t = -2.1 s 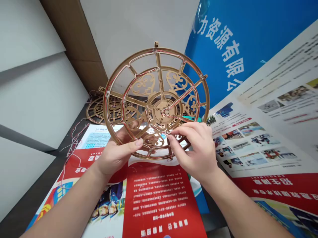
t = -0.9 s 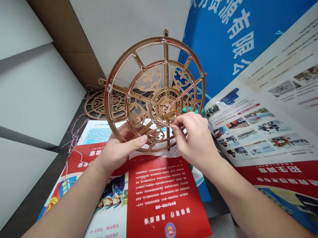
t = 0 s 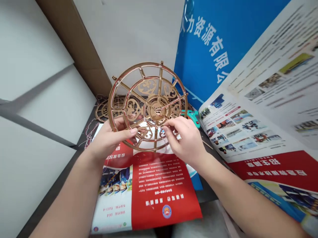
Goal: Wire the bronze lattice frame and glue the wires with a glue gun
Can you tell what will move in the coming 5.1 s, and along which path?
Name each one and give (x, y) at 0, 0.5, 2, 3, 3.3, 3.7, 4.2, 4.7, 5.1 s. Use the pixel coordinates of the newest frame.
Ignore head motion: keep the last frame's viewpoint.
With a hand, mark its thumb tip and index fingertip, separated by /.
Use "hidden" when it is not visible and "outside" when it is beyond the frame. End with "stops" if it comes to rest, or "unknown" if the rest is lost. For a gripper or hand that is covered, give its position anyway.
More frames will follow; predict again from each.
bronze lattice frame with wires: (152, 108) (140, 92) (141, 161) (142, 162) (143, 163) (143, 161) (144, 159) stops
left hand: (140, 129)/(141, 120) (128, 115)/(129, 103) (133, 185)/(133, 171) (105, 211)/(106, 195) (111, 200)/(115, 188) (136, 184)/(144, 175) (141, 186)/(148, 179) (142, 179)/(147, 177) (143, 176)/(145, 180)
right hand: (165, 131)/(165, 131) outside/(131, 193) (188, 224)/(178, 212) (163, 167)/(166, 164) (158, 172)/(163, 167) (158, 167)/(161, 165) (158, 165)/(160, 167) (156, 166)/(155, 167) (155, 166)/(154, 166)

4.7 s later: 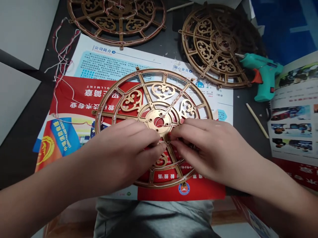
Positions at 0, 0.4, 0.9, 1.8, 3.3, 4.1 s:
left hand: (154, 157)/(160, 151) (159, 156)/(156, 155) (145, 166)/(161, 154) unknown
right hand: (180, 143)/(175, 141) (178, 142)/(173, 140) (178, 142)/(174, 140) (178, 143)/(175, 141) (180, 144)/(177, 143) (177, 150)/(165, 146)

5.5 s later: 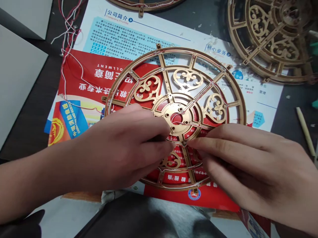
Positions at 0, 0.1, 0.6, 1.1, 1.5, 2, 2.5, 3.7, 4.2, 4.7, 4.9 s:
left hand: (161, 156)/(167, 148) (161, 156)/(168, 148) (164, 153)/(168, 145) (162, 153)/(168, 146) (160, 150)/(168, 146) (160, 151)/(167, 146) (159, 153)/(175, 146) (162, 155)/(170, 149) (163, 153)/(169, 154) (168, 155)/(161, 153) (169, 159)/(165, 151)
right hand: (210, 154)/(194, 145) (204, 154)/(193, 147) (199, 158)/(189, 150) (202, 161)/(189, 154) (201, 166)/(186, 154) (201, 157)/(195, 155) (200, 165)/(186, 148) (204, 165)/(189, 153) (198, 157)/(190, 144) (200, 154)/(191, 147) (200, 151)/(193, 151)

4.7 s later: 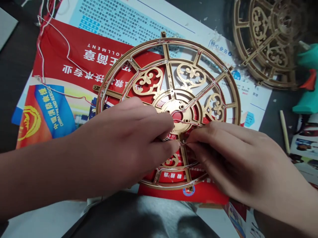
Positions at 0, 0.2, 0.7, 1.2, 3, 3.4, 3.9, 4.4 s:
bronze lattice frame with wires: (173, 116) (174, 118) (170, 123) (175, 132) hidden hidden hidden hidden
left hand: (168, 153)/(158, 150) (168, 157)/(163, 148) (171, 170)/(175, 154) (163, 183)/(177, 154) unknown
right hand: (198, 151)/(189, 145) (199, 149)/(191, 148) (192, 147)/(191, 150) (226, 175)/(220, 163) unknown

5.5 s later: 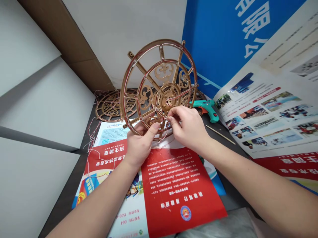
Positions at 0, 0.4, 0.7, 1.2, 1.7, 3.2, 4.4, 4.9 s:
bronze lattice frame with wires: (162, 93) (161, 93) (157, 94) (154, 93) (144, 90) (165, 110) (170, 116) (163, 111)
left hand: (159, 123)/(157, 115) (159, 122)/(157, 113) (155, 120)/(156, 115) (153, 119)/(153, 115) (146, 117)/(147, 112) (149, 121)/(150, 116) (155, 125)/(157, 119) (152, 123)/(153, 117)
right hand: (170, 118)/(170, 119) (172, 118)/(171, 119) (170, 118)/(168, 117) (160, 122)/(165, 122) (159, 123)/(165, 126) (178, 77)/(178, 79) (194, 80)/(191, 81) (179, 108)/(174, 104)

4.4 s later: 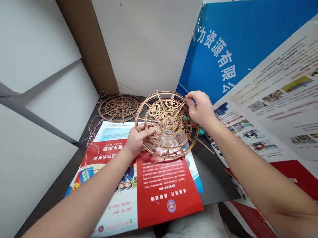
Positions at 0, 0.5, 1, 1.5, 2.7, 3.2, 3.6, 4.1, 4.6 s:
bronze lattice frame with wires: (167, 124) (163, 119) stops
right hand: (188, 101)/(186, 101) (176, 119)/(172, 115) (173, 120)/(172, 118) (176, 122)/(175, 123) (180, 119)/(178, 119) (192, 102)/(191, 106) (186, 96)/(186, 100) (190, 91)/(190, 93) (188, 119)/(189, 122)

